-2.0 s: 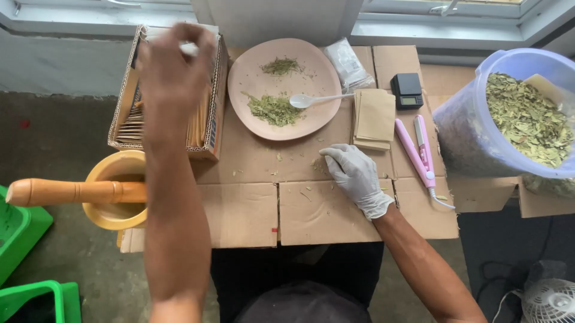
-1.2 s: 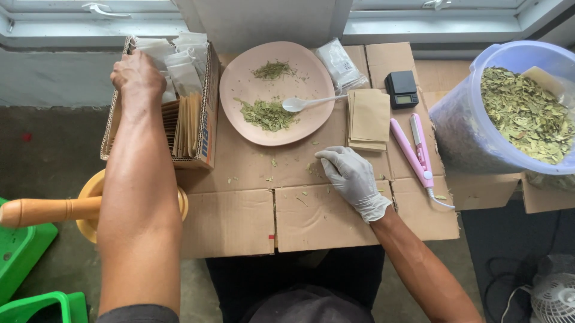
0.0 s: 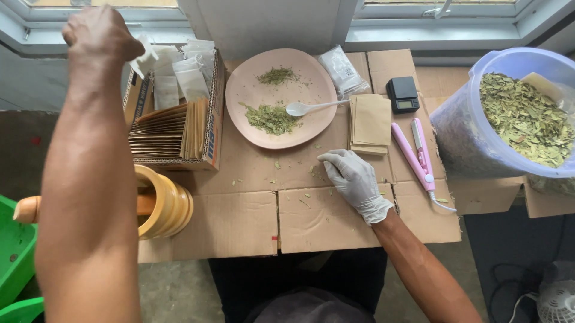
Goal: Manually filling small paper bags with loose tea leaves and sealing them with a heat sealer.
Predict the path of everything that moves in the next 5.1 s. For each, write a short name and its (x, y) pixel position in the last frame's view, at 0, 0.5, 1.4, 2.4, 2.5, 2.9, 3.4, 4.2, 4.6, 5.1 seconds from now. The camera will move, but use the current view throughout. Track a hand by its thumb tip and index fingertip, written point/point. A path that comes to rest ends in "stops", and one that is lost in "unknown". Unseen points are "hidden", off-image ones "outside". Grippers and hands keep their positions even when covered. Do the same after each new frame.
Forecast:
white filled tea bag: (143, 57) (280, 103) (321, 160) (356, 173) (356, 172) (334, 178) (322, 164) (319, 162) (323, 171) (326, 180)
pink heat sealer: (417, 156) (417, 156) (417, 156) (417, 156) (417, 156) (417, 156) (407, 142) (411, 152) (358, 171) (347, 170)
left hand: (138, 47)/(117, 45) (269, 87)/(282, 87) (322, 159)/(326, 152) (290, 153)/(286, 150) (294, 169)/(286, 166) (330, 195)/(319, 155) (318, 172)/(305, 132) (313, 169)/(311, 129) (321, 181)/(324, 143) (323, 183)/(327, 144)
right hand: (327, 162)/(321, 159) (310, 156)/(326, 127) (322, 152)/(322, 145) (367, 160)/(368, 156) (366, 156)/(367, 151) (346, 161)/(347, 156) (391, 146)/(406, 127) (407, 172)/(417, 146) (356, 192)/(361, 162) (343, 185)/(346, 161)

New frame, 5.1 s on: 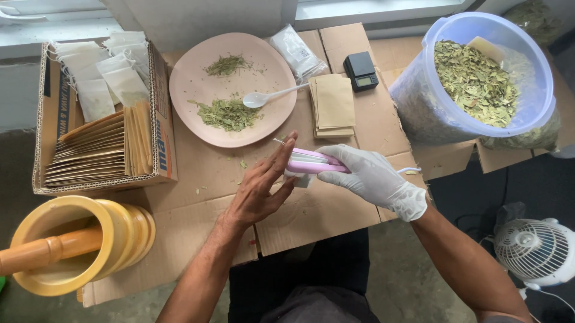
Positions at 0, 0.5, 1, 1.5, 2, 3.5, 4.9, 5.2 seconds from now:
white filled tea bag: (299, 176) (299, 176) (294, 174) (283, 169) stops
pink heat sealer: (320, 163) (317, 164) (312, 162) (301, 156) stops
left hand: (296, 178)/(295, 138) (294, 179)/(294, 140) (292, 178)/(289, 137) (283, 166)/(277, 128) (277, 165)/(273, 128) stops
right hand: (317, 177)/(316, 151) (316, 174)/(314, 154) (310, 171)/(309, 150) (298, 163)/(297, 142) stops

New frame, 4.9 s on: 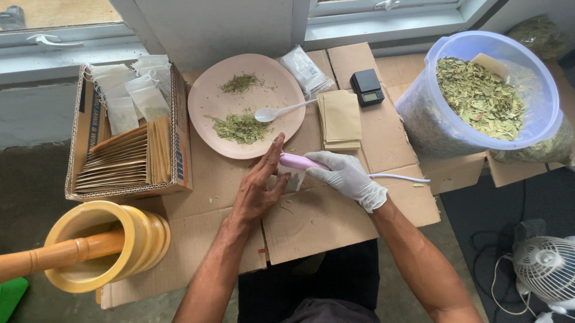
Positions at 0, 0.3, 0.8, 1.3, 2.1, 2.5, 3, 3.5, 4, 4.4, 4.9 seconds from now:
pink heat sealer: (305, 164) (305, 164) (305, 165) (305, 165) (305, 165) (304, 165) (303, 165) (304, 167) (340, 161) (407, 132) (394, 141)
left hand: (288, 174)/(284, 137) (287, 175)/(283, 138) (288, 176)/(283, 138) (287, 174)/(283, 137) (286, 174)/(283, 136) (286, 174)/(282, 136) (286, 175)/(282, 136) (287, 176)/(282, 137) (282, 174)/(273, 136) stops
right hand: (306, 171)/(303, 155) (305, 170)/(303, 155) (306, 171)/(303, 155) (305, 171)/(303, 156) (305, 171)/(303, 156) (305, 171)/(304, 155) (306, 170)/(304, 155) (306, 171)/(304, 156) (330, 172)/(332, 146) (392, 142)/(412, 123) (375, 147)/(400, 126)

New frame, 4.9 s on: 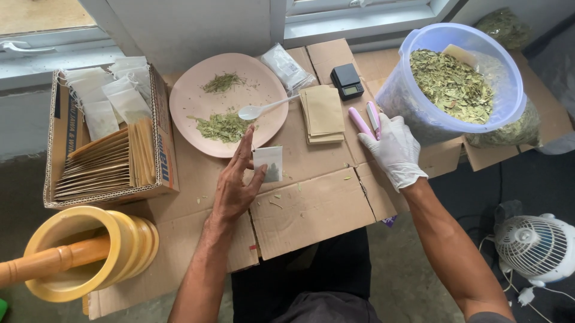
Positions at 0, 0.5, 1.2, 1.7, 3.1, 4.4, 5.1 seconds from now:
white filled tea bag: (268, 164) (269, 165) (267, 164) (268, 163) (293, 177) hidden (312, 181)
brown paper pouch: (323, 110) (323, 110) (319, 112) (332, 98) (278, 201) (287, 175) (293, 180)
left hand: (263, 167)/(251, 129) (264, 167)/(253, 130) (264, 167)/(253, 132) (262, 166)/(241, 126) (287, 180)/(287, 130) (294, 186)/(295, 157) (300, 196)/(297, 163)
right hand: (356, 138)/(379, 117) (359, 136)/(383, 110) (323, 144)/(323, 126) (357, 93)/(350, 85) (289, 169)/(287, 152) (293, 177)/(296, 175) (288, 172)/(294, 178)

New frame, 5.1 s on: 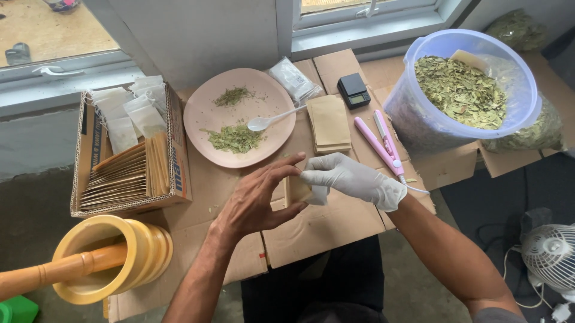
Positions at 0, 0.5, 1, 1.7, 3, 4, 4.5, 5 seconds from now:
white filled tea bag: (318, 190) hidden hidden hidden (313, 155) (310, 147) (307, 158) (297, 166)
brown paper pouch: (298, 189) (298, 185) (301, 192) (304, 193) (296, 185) (294, 176) (289, 174) (285, 177)
left hand: (305, 205)/(301, 172) (296, 202)/(295, 149) (297, 211)/(306, 153) (302, 212)/(303, 154) (315, 204)/(286, 165) (314, 191)/(280, 156) (308, 188)/(274, 155) (304, 189)/(273, 159)
right hand: (294, 182)/(301, 187) (303, 180)/(302, 175) (306, 192)/(301, 192) (321, 182)/(306, 175) (309, 159)/(309, 123) (303, 157)/(312, 142) (304, 170)/(307, 157) (303, 176)/(299, 171)

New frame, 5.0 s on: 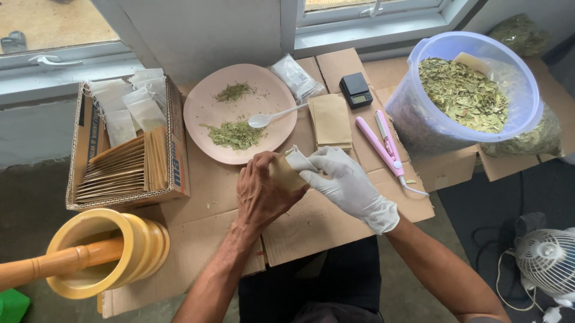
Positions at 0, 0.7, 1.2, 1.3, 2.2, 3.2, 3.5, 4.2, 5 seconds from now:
brown paper pouch: (286, 175) (288, 176) (286, 176) (284, 175) (279, 173) (280, 163) (283, 174) (284, 177) (286, 179)
left hand: (304, 188)/(274, 157) (305, 188)/(275, 157) (302, 188)/(273, 158) (302, 185)/(272, 159) (294, 182)/(273, 161) (257, 163)/(252, 150) (258, 163)/(262, 146) (255, 165)/(267, 148) (254, 167)/(276, 149)
right hand: (304, 175)/(301, 170) (295, 169)/(293, 152) (297, 169)/(297, 162) (293, 175)/(295, 165) (278, 188)/(275, 172) (294, 187)/(286, 161) (291, 194)/(278, 170) (286, 200)/(271, 177) (291, 194)/(275, 177)

